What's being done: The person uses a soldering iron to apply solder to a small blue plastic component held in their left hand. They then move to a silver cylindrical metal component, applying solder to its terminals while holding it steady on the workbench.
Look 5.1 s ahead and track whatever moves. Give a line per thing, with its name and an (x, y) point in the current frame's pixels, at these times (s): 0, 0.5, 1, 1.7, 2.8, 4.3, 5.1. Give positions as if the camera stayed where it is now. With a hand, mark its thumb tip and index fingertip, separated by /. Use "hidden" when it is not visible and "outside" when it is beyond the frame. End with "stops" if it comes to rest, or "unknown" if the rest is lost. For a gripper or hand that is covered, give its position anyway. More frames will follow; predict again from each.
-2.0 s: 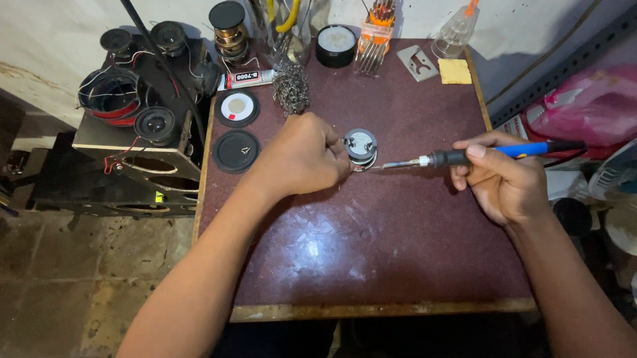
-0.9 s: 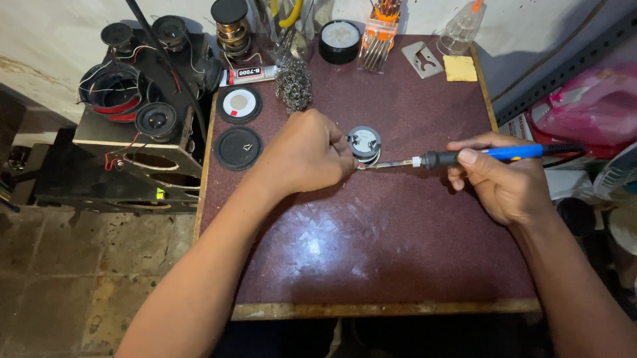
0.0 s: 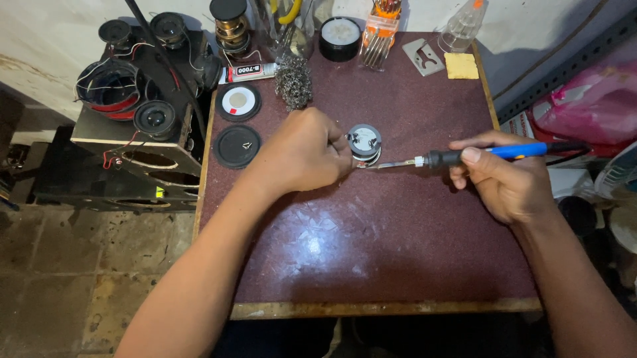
blue-handled soldering iron: (456, 158) (488, 136) (478, 160) (487, 159) (469, 155) (450, 150) (449, 150)
short thin wire: (356, 165) (391, 172) (452, 184) hidden (362, 163) stops
left hand: (335, 161)/(340, 176) (366, 169)/(372, 165) (437, 194)/(431, 188) (391, 160)/(382, 166) (349, 166)/(351, 165) stops
right hand: (465, 156)/(454, 147) (505, 137)/(495, 122) (468, 179)/(476, 147) (485, 180)/(486, 150) (479, 155)/(471, 148) (457, 148)/(451, 145) (456, 149)/(450, 145)

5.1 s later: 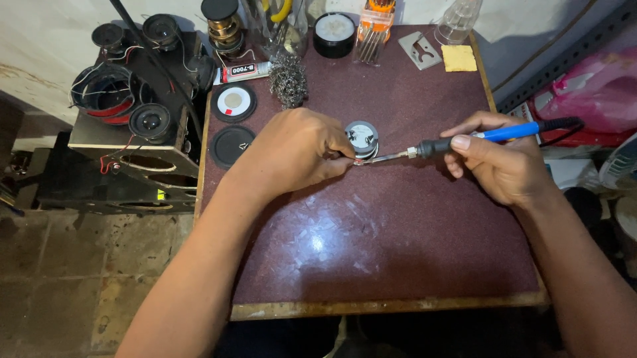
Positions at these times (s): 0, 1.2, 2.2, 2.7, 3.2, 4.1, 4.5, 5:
right hand: (455, 143)/(449, 139) (454, 141)/(449, 138) (456, 142)/(450, 139) (456, 143)/(449, 138) (455, 142)/(449, 139) (456, 142)/(449, 139) (460, 140)/(455, 141) (468, 139)/(461, 140)

